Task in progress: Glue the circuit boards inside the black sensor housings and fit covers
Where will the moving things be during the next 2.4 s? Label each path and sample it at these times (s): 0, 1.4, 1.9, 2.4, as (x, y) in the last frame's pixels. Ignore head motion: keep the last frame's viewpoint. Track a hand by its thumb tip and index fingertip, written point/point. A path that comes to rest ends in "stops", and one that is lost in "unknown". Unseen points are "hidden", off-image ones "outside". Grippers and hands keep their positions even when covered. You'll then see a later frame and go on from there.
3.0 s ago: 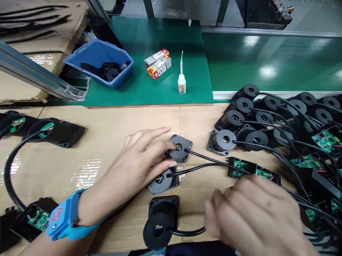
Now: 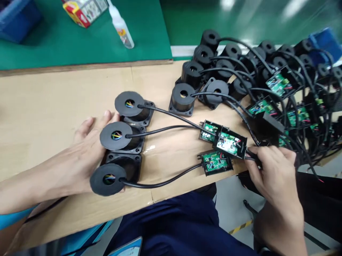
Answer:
capped black sensor housing with cable: (133, 107) (169, 69) (174, 60) (181, 46)
capped black sensor housing with cable: (120, 137) (159, 91) (164, 81) (171, 66)
capped black sensor housing with cable: (113, 176) (152, 118) hidden hidden
left hand: (129, 168)/(121, 119) (161, 131)/(159, 74) unknown

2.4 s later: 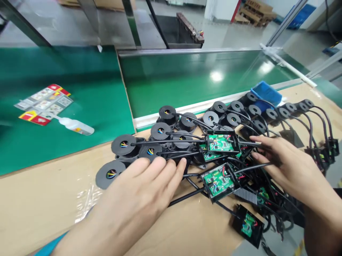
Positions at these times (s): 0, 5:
left hand: (158, 187)/(183, 164) (172, 110)/(181, 115)
right hand: (255, 155)/(250, 139) (261, 177)/(259, 153)

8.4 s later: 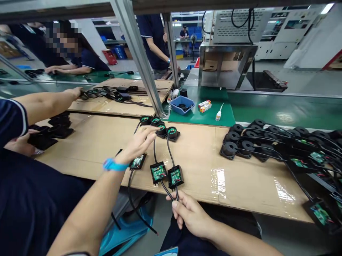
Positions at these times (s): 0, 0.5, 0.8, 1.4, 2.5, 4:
black sensor housing with green board and cable: (161, 131) (164, 141) (179, 164) (186, 174) (209, 169) (209, 169)
black sensor housing with green board and cable: (172, 134) (176, 136) (198, 151) (211, 153) (207, 152) (207, 152)
small white glue bottle: (219, 116) (219, 116) (219, 116) (219, 116) (219, 116) (241, 130)
left hand: (157, 137)/(159, 136) (177, 132)/(174, 134) (187, 162)/(190, 149) (189, 186)/(197, 154) (197, 141)/(196, 128) (182, 146)/(185, 146)
right hand: (171, 201)/(165, 202) (234, 179)/(221, 181) (299, 207)/(279, 200) (318, 205)/(305, 203) (237, 147)/(236, 141) (238, 131)/(233, 131)

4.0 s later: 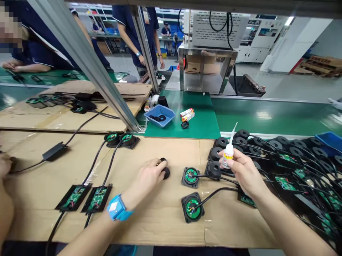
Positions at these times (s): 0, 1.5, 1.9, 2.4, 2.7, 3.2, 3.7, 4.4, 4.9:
black sensor housing with green board and cable: (192, 208) (198, 239) (200, 241) (200, 241) (199, 241) (199, 237) (201, 236) (196, 217) (195, 217)
small white glue bottle: (228, 156) (245, 223) (239, 224) (238, 224) (238, 224) (235, 218) (225, 221) (236, 199) (237, 182)
black slotted round cover: (166, 173) (165, 183) stops
black slotted round cover: (162, 162) (163, 170) stops
left hand: (162, 170)/(165, 169) (199, 242)/(199, 220) (199, 243)/(202, 223) (200, 246)/(202, 223) (203, 249)/(201, 220) (202, 254)/(198, 219) (204, 255)/(201, 218) (197, 230)/(195, 202) (195, 186)/(190, 173)
right hand: (224, 158)/(219, 155) (243, 222)/(235, 219) (226, 226)/(229, 226) (226, 226)/(229, 226) (223, 227)/(228, 224) (231, 218)/(228, 216) (211, 226)/(221, 224) (237, 193)/(230, 198) (237, 175)/(231, 181)

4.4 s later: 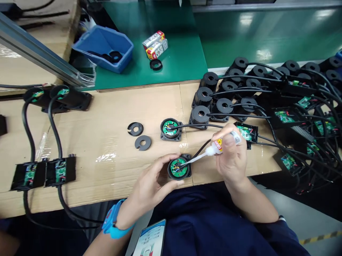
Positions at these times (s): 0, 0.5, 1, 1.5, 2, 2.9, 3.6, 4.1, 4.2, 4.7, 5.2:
black sensor housing with green board and cable: (170, 129) (166, 134) (162, 140) (162, 141) (163, 140) (171, 138) (169, 134) stops
small white glue bottle: (223, 144) (225, 123) (211, 126) (210, 129) (209, 136) (190, 115) (209, 94) (183, 52) (180, 52) (177, 58) (177, 58)
black slotted round cover: (143, 143) (143, 143) (143, 143) (143, 143) (143, 143) (143, 143) (143, 143) (144, 143) (143, 145) (133, 156) (169, 173)
left hand: (179, 179)/(175, 155) (175, 139)/(164, 125) (168, 144)/(166, 128) (169, 146)/(166, 126) (171, 148)/(168, 128) (174, 148)/(170, 126) (150, 133)/(148, 114) (145, 147)/(145, 141) (144, 148)/(143, 147) (133, 160)/(131, 159) (179, 175)/(166, 177)
right hand: (224, 136)/(215, 144) (227, 109)/(217, 124) (197, 119)/(201, 125) (192, 124)/(199, 128) (192, 137)/(199, 129) (169, 112)/(186, 119) (206, 81)/(205, 88) (179, 42)/(177, 48) (171, 44)/(173, 45) (180, 54)/(186, 36) (188, 160)/(192, 156)

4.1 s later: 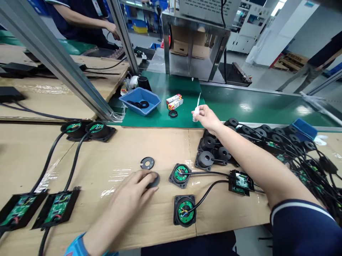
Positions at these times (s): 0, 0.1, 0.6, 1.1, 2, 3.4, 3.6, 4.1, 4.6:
black slotted round cover: (153, 180) (151, 182) (144, 194) (177, 217) (191, 212) (185, 211) stops
left hand: (157, 185)/(155, 178) (155, 186)/(151, 185) (148, 200)/(145, 198) (187, 220)/(177, 222) (191, 225)/(194, 201) (197, 242)/(192, 201) (197, 247)/(192, 202) (182, 181)/(185, 163) (156, 168)/(156, 161)
right hand: (194, 108)/(191, 110) (188, 108)/(188, 107) (196, 118)/(201, 110) (198, 203)/(200, 198) (202, 205)/(205, 205) (190, 230)/(192, 225) (191, 230)/(192, 224) (191, 230)/(193, 227) (189, 232)/(192, 226)

